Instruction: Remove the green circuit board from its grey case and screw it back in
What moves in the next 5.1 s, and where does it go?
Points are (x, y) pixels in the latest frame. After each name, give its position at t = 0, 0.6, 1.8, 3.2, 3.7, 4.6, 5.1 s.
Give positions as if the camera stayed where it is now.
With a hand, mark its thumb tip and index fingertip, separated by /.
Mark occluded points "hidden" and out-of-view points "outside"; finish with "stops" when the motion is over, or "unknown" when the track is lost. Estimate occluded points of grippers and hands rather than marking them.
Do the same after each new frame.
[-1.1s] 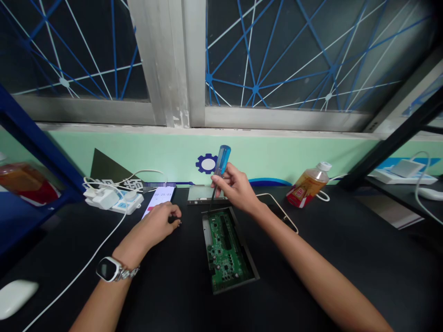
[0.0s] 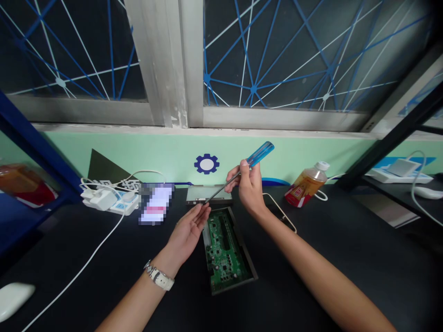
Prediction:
blue-handled screwdriver: (242, 171) (240, 169) (229, 176) (227, 178) stops
left hand: (200, 208)/(202, 205) (200, 208)/(202, 205) (212, 215)/(214, 208) (228, 205)/(225, 204) (223, 205)/(228, 202) (224, 205)/(227, 203) (227, 206)/(225, 202)
right hand: (244, 162)/(242, 166) (240, 163)/(238, 168) (221, 178)/(226, 176) (221, 192)/(228, 193) (223, 193)/(216, 189) (220, 191)/(220, 188) (219, 191)/(225, 193)

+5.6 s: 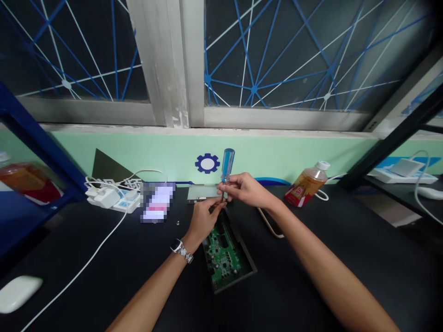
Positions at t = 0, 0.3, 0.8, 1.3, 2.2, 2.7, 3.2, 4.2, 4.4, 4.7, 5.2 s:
blue-handled screwdriver: (226, 179) (224, 179) (226, 180) (226, 178) (253, 162) (249, 168) (258, 201) (260, 204) (260, 205) (260, 204) (247, 172)
left hand: (225, 203)/(228, 201) (223, 203)/(228, 200) (222, 204)/(229, 201) (212, 209)/(216, 213) (239, 247)/(236, 234) (209, 224)/(199, 233) (179, 218)/(179, 219) (207, 208)/(207, 215) (208, 208)/(207, 215) (207, 209)/(208, 215) (210, 215)/(211, 211)
right hand: (221, 190)/(220, 192) (218, 187)/(223, 191) (222, 183)/(228, 180) (219, 180)/(233, 181) (255, 151)/(257, 157) (250, 157)/(251, 163) (253, 199)/(259, 198) (257, 203)/(263, 202) (257, 204)/(264, 202) (256, 203)/(259, 202) (239, 175)/(239, 182)

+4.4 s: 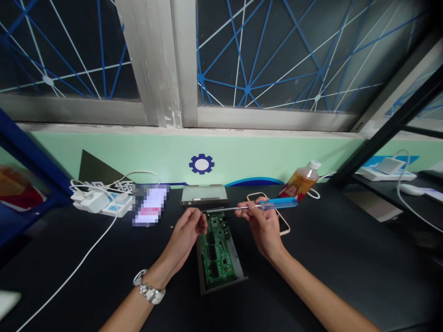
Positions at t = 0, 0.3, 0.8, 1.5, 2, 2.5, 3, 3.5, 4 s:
blue-handled screwdriver: (255, 206) (255, 204) (241, 173) (223, 178) stops
left hand: (202, 211)/(201, 218) (201, 211)/(202, 217) (204, 217)/(206, 213) (206, 220)/(210, 213) (225, 201)/(222, 203) (221, 202)/(224, 202) (226, 203)/(219, 202) (222, 201)/(226, 204) (226, 204)/(221, 202)
right hand: (252, 204)/(258, 203) (251, 204)/(253, 203) (233, 176)/(233, 183) (216, 183)/(221, 187) (214, 186)/(224, 190) (222, 190)/(217, 190) (217, 189)/(226, 190) (221, 190)/(216, 189) (216, 191)/(224, 190)

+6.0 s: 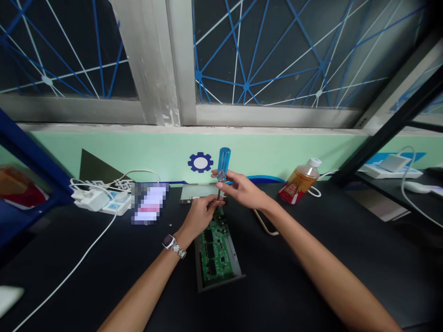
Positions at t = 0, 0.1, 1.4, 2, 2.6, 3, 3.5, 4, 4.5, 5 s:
blue-handled screwdriver: (221, 179) (222, 179) (223, 179) (224, 184) (229, 182) (229, 183) (227, 183) (227, 183) (227, 175) (200, 175)
small screw: (170, 225) (170, 225) hidden hidden (187, 207) (187, 207) (186, 209) (185, 208) (186, 208) hidden
left hand: (221, 200)/(226, 202) (221, 199)/(227, 202) (176, 221)/(179, 217) (171, 223)/(172, 226) (184, 210)/(184, 211) (184, 212)/(185, 211) (184, 212)/(185, 211) (183, 212)/(184, 211) (186, 210)/(188, 211) (197, 226)/(200, 209)
right hand: (217, 187)/(212, 180) (220, 184)/(212, 179) (219, 181)/(229, 181) (225, 177)/(226, 178) (223, 181)/(231, 180) (223, 180)/(231, 180) (221, 182)/(229, 181) (220, 182)/(228, 181) (217, 178)/(218, 180) (192, 182)/(194, 182)

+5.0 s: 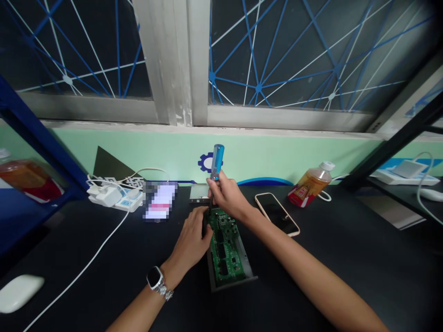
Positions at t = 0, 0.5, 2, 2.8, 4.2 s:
left hand: (208, 226)/(211, 209) (208, 226)/(213, 210) (217, 203)/(211, 202) (216, 204)/(213, 200) (212, 203)/(214, 201)
right hand: (207, 182)/(208, 182) (208, 183)/(209, 182) (207, 193)/(211, 194) stops

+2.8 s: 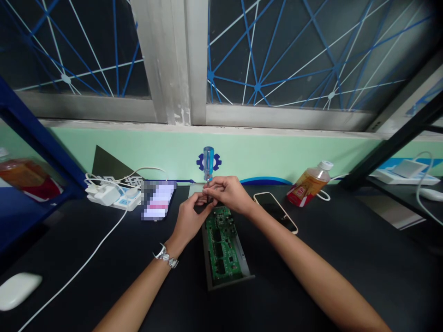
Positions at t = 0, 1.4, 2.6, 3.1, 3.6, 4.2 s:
blue-handled screwdriver: (208, 179) (207, 179) (208, 179) (248, 180) (257, 246) (257, 247)
grey case with green circuit board: (225, 245) (225, 245) (225, 245) (225, 245) (220, 245) (212, 236)
grey case cover: (195, 188) (195, 188) (195, 188) (195, 188) (195, 188) (206, 183)
left hand: (214, 203)/(211, 199) (210, 203)/(212, 200) (206, 228)/(209, 202) (207, 226)/(206, 206) (205, 229)/(197, 231) (197, 222)/(193, 224)
right hand: (205, 192)/(207, 193) (205, 190)/(207, 193) (200, 182)/(208, 179) (238, 172)/(247, 179) (241, 223)/(255, 228) (221, 191)/(220, 184)

